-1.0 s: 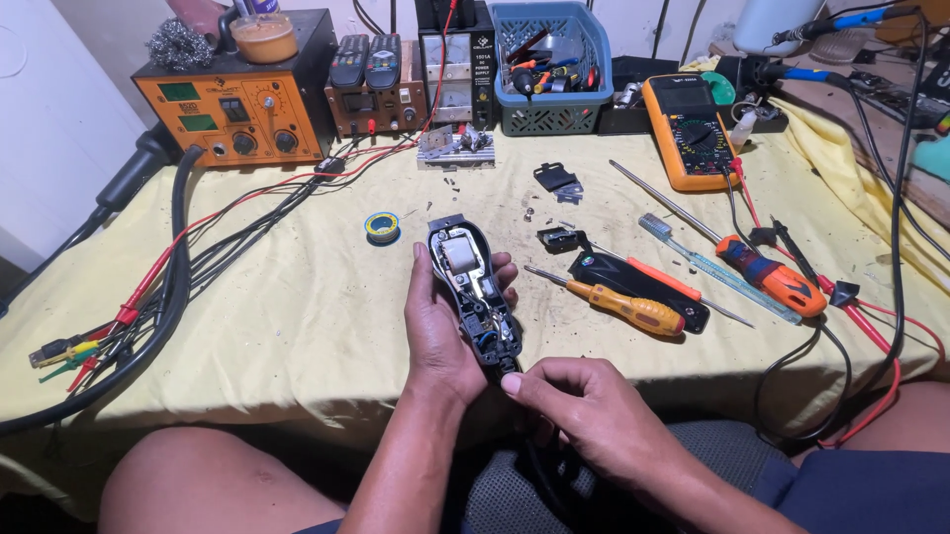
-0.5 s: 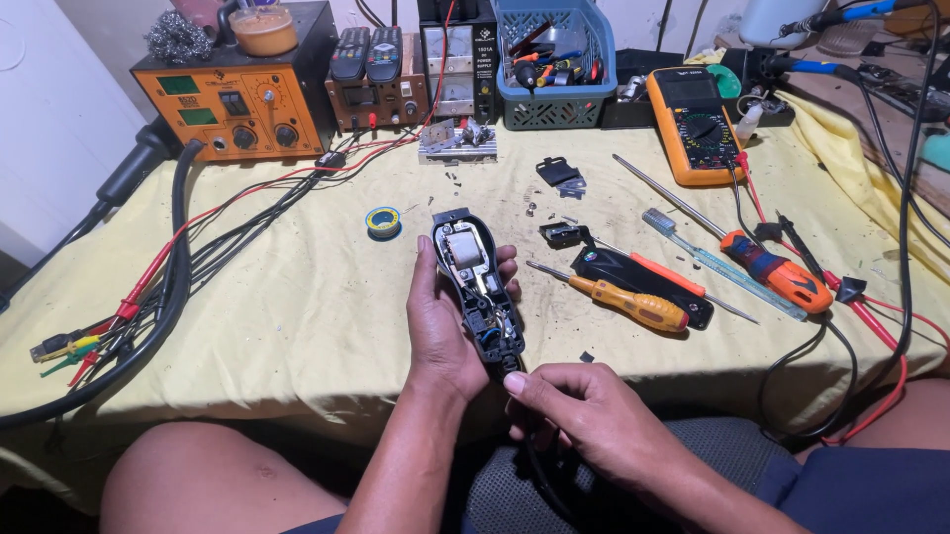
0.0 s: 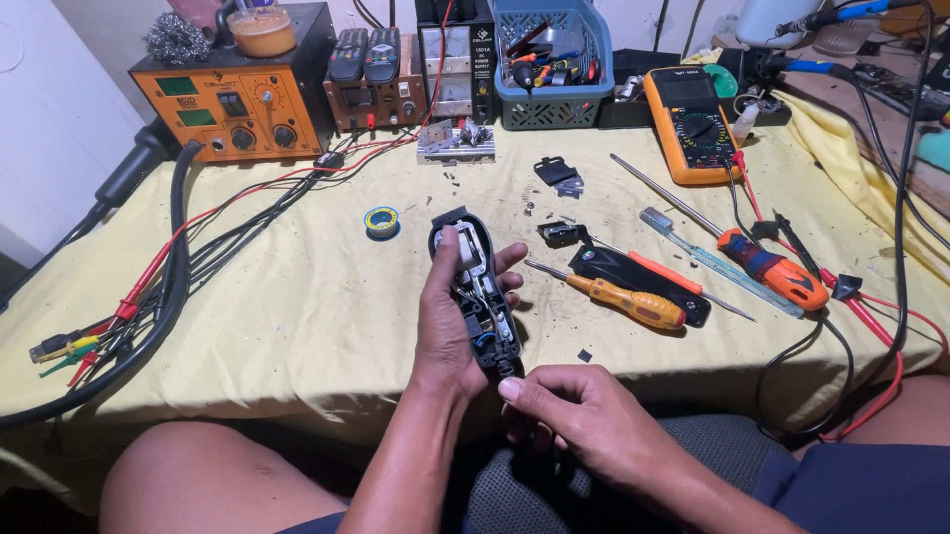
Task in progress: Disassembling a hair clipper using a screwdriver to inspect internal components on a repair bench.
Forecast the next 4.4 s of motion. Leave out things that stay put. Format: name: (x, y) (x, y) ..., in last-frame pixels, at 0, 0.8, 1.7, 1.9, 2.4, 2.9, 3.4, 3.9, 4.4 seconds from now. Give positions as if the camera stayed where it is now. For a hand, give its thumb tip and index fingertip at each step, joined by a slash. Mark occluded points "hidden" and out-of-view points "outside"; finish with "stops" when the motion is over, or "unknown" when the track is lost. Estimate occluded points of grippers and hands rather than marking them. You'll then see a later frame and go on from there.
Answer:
black corded hair clipper: (475, 291) (497, 300) (518, 301) (509, 299) (480, 270) (527, 268) (530, 291) (541, 301) (510, 344)
light blue toothbrush: (721, 266) (721, 266) (721, 266) (721, 266) (709, 255) (673, 211) (672, 276) (656, 296) (697, 248)
left hand: (446, 227)/(525, 250) (509, 242)/(506, 250) (545, 283)/(534, 265) (529, 262)/(520, 256) (513, 233)/(501, 212) (568, 306)/(515, 247) (542, 337)/(519, 271) (549, 348)/(532, 275) (520, 267)/(554, 299)
right hand: (502, 386)/(509, 428) (568, 297)/(560, 316) (542, 239)/(531, 240) (568, 230)/(561, 235) (701, 250)/(688, 241) (650, 200)/(630, 187) (668, 260)/(637, 269) (649, 288)/(627, 298) (684, 242)/(672, 257)

